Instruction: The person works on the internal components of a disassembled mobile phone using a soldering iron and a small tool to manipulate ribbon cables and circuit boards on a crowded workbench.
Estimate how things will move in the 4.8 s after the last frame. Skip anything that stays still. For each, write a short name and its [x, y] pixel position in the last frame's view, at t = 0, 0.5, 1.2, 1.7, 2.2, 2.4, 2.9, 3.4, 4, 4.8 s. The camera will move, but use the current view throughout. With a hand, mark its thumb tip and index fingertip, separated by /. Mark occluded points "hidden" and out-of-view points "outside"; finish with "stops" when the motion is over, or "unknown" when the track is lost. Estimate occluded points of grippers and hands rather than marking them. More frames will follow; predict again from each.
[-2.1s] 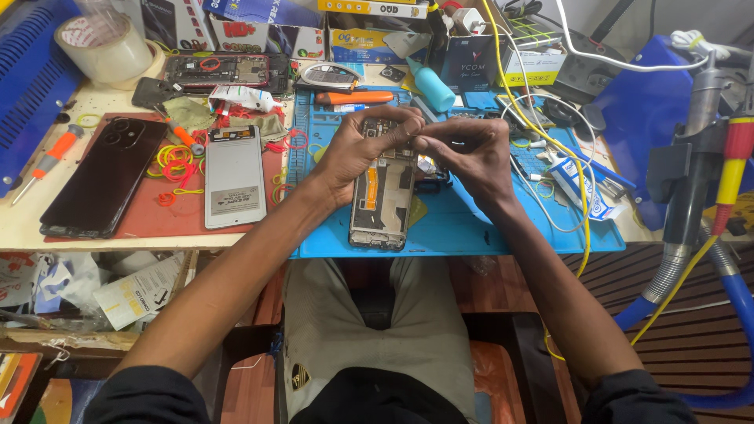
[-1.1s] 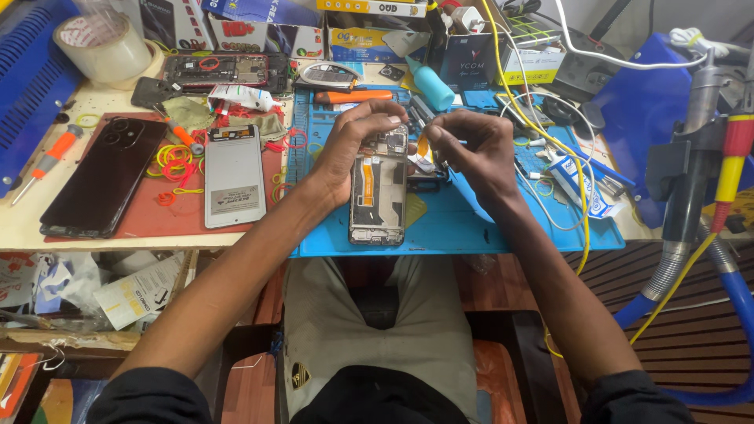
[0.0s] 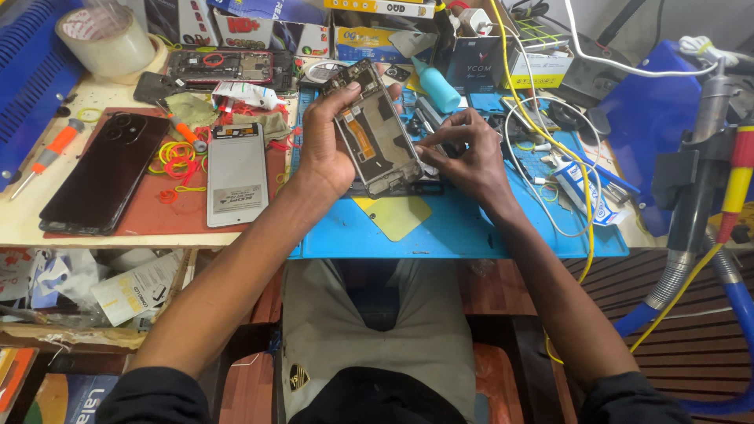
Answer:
phone chassis with orange ribbon cable: [373, 133] [377, 136] [401, 164] [405, 166] [401, 169] [400, 165] [401, 171] [398, 182] [395, 177] [392, 176]
phone motherboard: [359, 86] [365, 90] [406, 118] [412, 120] [412, 124] [406, 118] [411, 122] [417, 135] [409, 131] [436, 123]
left hand: [356, 87]/[379, 71] [359, 88]/[390, 72] [378, 96]/[432, 89] [386, 99]/[439, 90] [402, 116]/[429, 87] [398, 144]/[425, 83] [402, 152]/[430, 93] [412, 158]/[424, 107] [417, 166]/[418, 107] [407, 143]/[411, 108]
right hand: [419, 155]/[422, 140] [429, 143]/[431, 138] [435, 144]/[440, 129] [451, 133]/[444, 106] [457, 119]/[448, 100] [437, 138]/[444, 102] [422, 146]/[436, 107] [447, 131]/[454, 123] [440, 137]/[449, 138] [456, 134]/[467, 116]

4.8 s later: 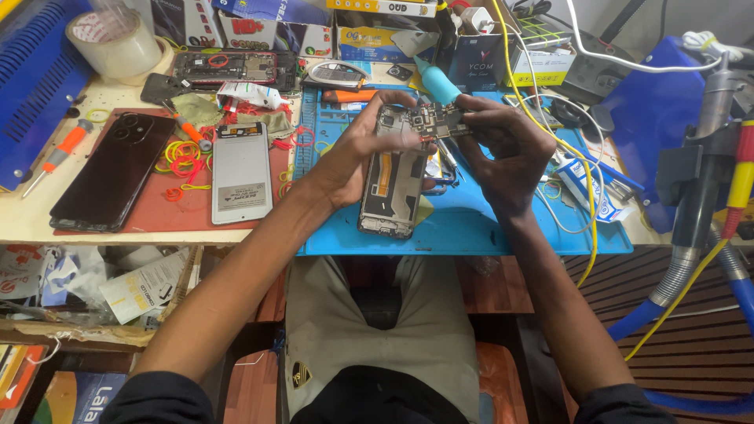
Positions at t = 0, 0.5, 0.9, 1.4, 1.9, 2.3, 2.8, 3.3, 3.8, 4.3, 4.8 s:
phone chassis with orange ribbon cable: [394, 174] [392, 173] [391, 170] [392, 172] [393, 171] [401, 169] [422, 173] [422, 183] [418, 182] [441, 166] [443, 169]
phone motherboard: [437, 121] [435, 121] [436, 121] [439, 118] [438, 121] [431, 130] [417, 134] [414, 139] [400, 141] [395, 134] [386, 130]
left hand: [408, 141]/[412, 106] [386, 99]/[404, 106] [369, 84]/[411, 104] [379, 90]/[411, 107] [392, 140]/[397, 97] [404, 155]/[383, 83] [403, 115]/[429, 129] [410, 127]/[432, 127] [400, 123]/[414, 118] [398, 121]/[414, 113] [403, 131]/[398, 106]
right hand: [458, 132]/[469, 113] [461, 128]/[467, 107] [458, 130]/[467, 108] [465, 126]/[471, 106] [463, 127]/[479, 94] [459, 129]/[477, 111] [440, 170]/[436, 158] [422, 170]/[438, 150] [441, 137]/[439, 116] [470, 121]/[468, 101] [472, 121]/[466, 106]

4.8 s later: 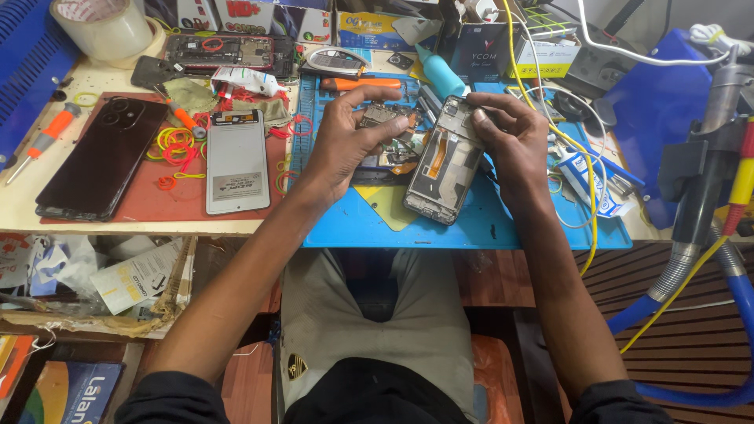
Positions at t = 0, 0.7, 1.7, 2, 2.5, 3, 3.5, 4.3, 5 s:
phone chassis with orange ribbon cable: [448, 161] [440, 176] [451, 225] stops
phone motherboard: [388, 121] [387, 123] [387, 119] [386, 119] [388, 118] [381, 129] [396, 154] [388, 144] [382, 136]
red and yellow soldering iron: [748, 153] [748, 153] [699, 127] [686, 118] [707, 90] [661, 148] [483, 176] [450, 169] [585, 111]
left hand: [405, 123]/[400, 97] [398, 124]/[394, 102] [400, 117]/[396, 94] [391, 111]/[400, 104] [393, 112]/[399, 106] [394, 132]/[396, 117] [428, 157]/[429, 137] [423, 127]/[430, 116] [400, 146]/[401, 117]
right hand: [475, 114]/[469, 98] [452, 129]/[452, 113] [674, 118]/[717, 100] [665, 117]/[702, 108] [686, 83]/[704, 91] [628, 130]/[637, 128] [478, 139]/[457, 140] [457, 168]/[438, 153] [619, 75]/[607, 57]

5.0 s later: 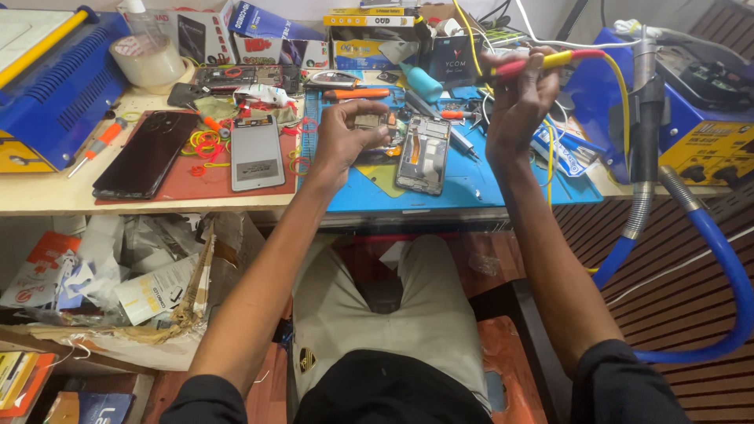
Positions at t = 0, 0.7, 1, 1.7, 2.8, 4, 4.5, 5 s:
red and yellow soldering iron: [511, 69] [495, 85] [484, 88] [482, 90] [478, 94] [473, 95] stops
left hand: [388, 131]/[387, 109] [385, 133]/[387, 117] [384, 135]/[386, 119] [383, 133]/[384, 120] [381, 126]/[372, 115] [380, 131]/[370, 120] stops
right hand: [541, 58]/[533, 49] [534, 68]/[519, 61] [518, 69]/[514, 59] [532, 72]/[517, 64] [512, 71]/[508, 67] [529, 74]/[512, 52] [529, 75]/[513, 67] [523, 75]/[510, 66]

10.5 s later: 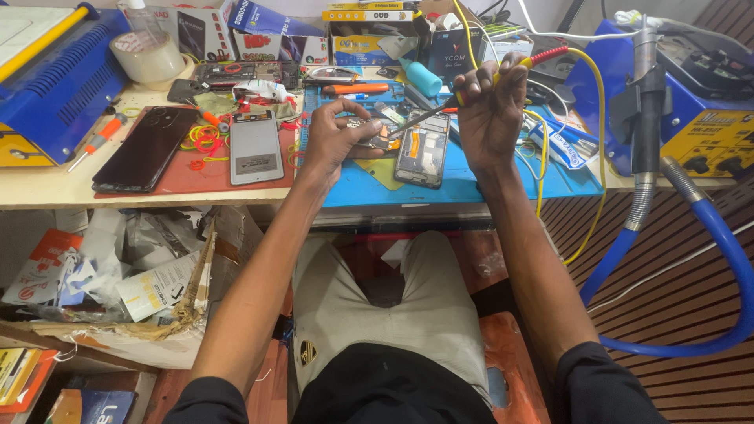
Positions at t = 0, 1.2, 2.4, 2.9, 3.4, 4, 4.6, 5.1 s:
right hand: [519, 71]/[505, 65] [518, 75]/[506, 67] [520, 71]/[507, 65] [523, 71]/[508, 65] [517, 72]/[503, 70] [503, 76]/[497, 69] [534, 69]/[515, 70] [525, 71]/[512, 66]

